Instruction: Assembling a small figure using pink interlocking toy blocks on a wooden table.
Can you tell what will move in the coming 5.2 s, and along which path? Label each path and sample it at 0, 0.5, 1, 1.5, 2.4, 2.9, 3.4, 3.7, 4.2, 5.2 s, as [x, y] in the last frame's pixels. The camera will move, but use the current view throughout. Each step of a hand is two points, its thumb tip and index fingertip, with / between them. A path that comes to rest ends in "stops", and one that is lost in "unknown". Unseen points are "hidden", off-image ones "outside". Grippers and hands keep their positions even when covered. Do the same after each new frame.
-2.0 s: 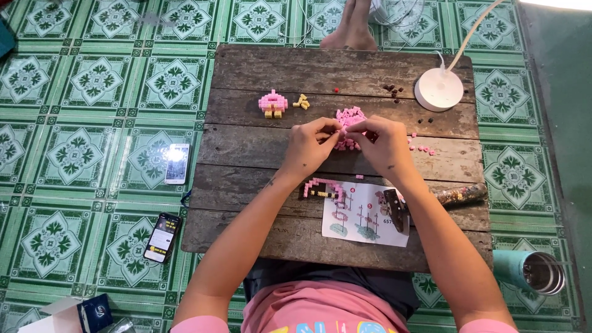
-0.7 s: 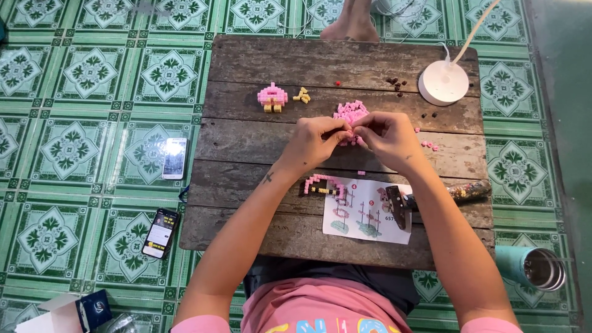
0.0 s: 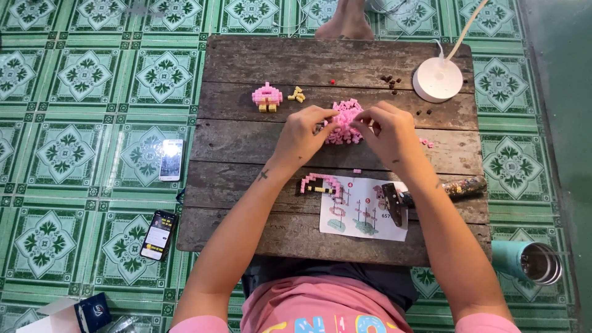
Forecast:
pink, brown and yellow block section: [321, 185] [321, 185] [322, 187] [337, 141] [340, 145] [337, 149] [336, 152] [328, 150] [298, 123] [328, 124]
pink, brown and yellow block section: [321, 187] [321, 187] [322, 188] [340, 142] [343, 145] [340, 150] [339, 153] [342, 154] [310, 167] [294, 189]
small pink block: [357, 171] [360, 146] [362, 121] hidden hidden hidden hidden hidden hidden hidden
left hand: [333, 123]/[337, 114] [325, 130]/[327, 132] [329, 180]/[329, 172] [335, 135]/[338, 124] [346, 138]/[348, 121] [342, 135]/[341, 128] [341, 135]/[342, 133] [333, 128]/[334, 126] [291, 99]/[301, 96] [336, 126]/[338, 115]
right hand: [355, 124]/[358, 121] [359, 166]/[359, 164] [353, 124]/[358, 118] [353, 125]/[345, 119] [348, 126]/[348, 126] [347, 127]/[345, 127] [350, 128]/[349, 133] [352, 128]/[354, 130] [322, 169]/[324, 164] [343, 126]/[343, 119]

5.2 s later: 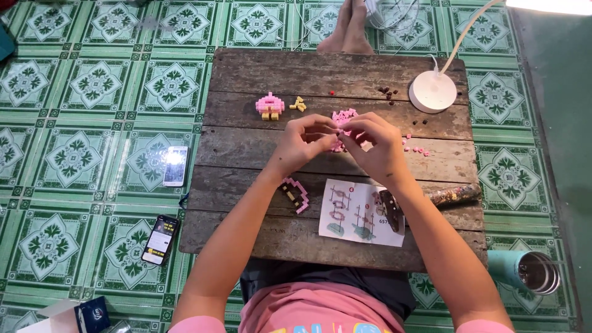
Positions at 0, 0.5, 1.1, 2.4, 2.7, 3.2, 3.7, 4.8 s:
pink, brown and yellow block section: [326, 132] [321, 137] [322, 127] [320, 124] [317, 120] [320, 124] [316, 120] [330, 124]
left hand: [334, 135]/[336, 125] [330, 137]/[337, 128] [333, 139]/[326, 121] [331, 132]/[326, 120] [329, 128]/[322, 115] [332, 130]/[327, 118] [325, 129]/[322, 115] [331, 132]/[327, 120]

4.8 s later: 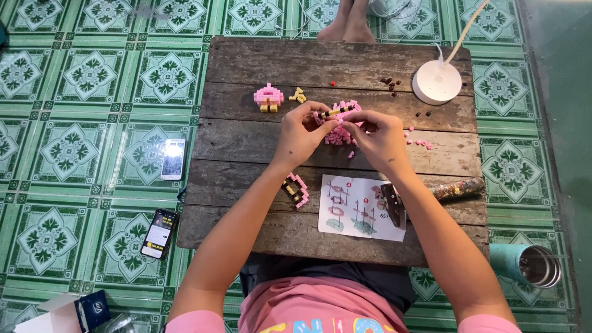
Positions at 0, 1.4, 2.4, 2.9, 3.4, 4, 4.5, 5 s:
pink, brown and yellow block section: [333, 115] [335, 108] [340, 122] [338, 112] [344, 116] [332, 100] [338, 112] [333, 107]
left hand: [333, 123]/[330, 111] [336, 119]/[334, 108] [338, 131]/[340, 116] [334, 123]/[336, 109] [338, 128]/[341, 114] [331, 116]/[330, 106] [331, 122]/[335, 110] [333, 123]/[335, 114]

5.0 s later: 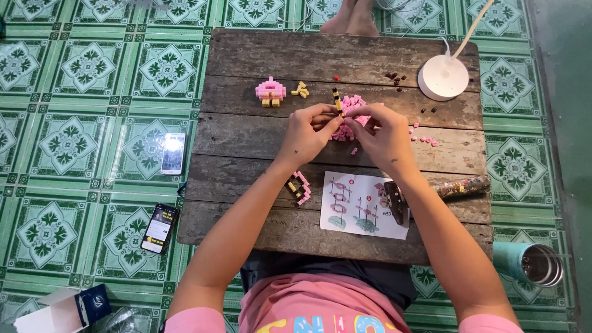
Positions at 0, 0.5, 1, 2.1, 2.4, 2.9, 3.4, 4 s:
pink, brown and yellow block section: [338, 104] [329, 102] [327, 113] [320, 106] [326, 107] [342, 114] [336, 110] [327, 104]
left hand: [337, 120]/[340, 110] [335, 114]/[332, 110] [340, 119]/[337, 112] [330, 111]/[329, 102] [331, 109]/[328, 107] [340, 115]/[347, 119] [344, 125]/[347, 129] [324, 105]/[332, 106]
right hand: [352, 121]/[349, 113] [353, 121]/[348, 106] [347, 124]/[348, 116] [341, 131]/[340, 126] [371, 122]/[366, 111] [357, 118]/[354, 110] [360, 130]/[359, 128] [378, 102]/[385, 97]

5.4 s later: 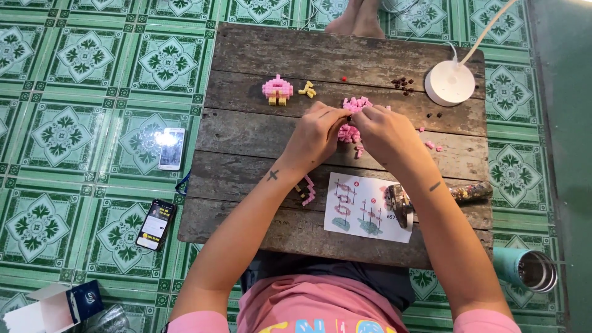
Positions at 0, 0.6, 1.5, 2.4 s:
left hand: [346, 118]/[353, 112] [350, 121]/[358, 116] [343, 110]/[335, 105] [294, 75]/[291, 74]
right hand: [364, 129]/[366, 124] [369, 134]/[371, 130] [345, 120]/[348, 128] [318, 85]/[320, 92]

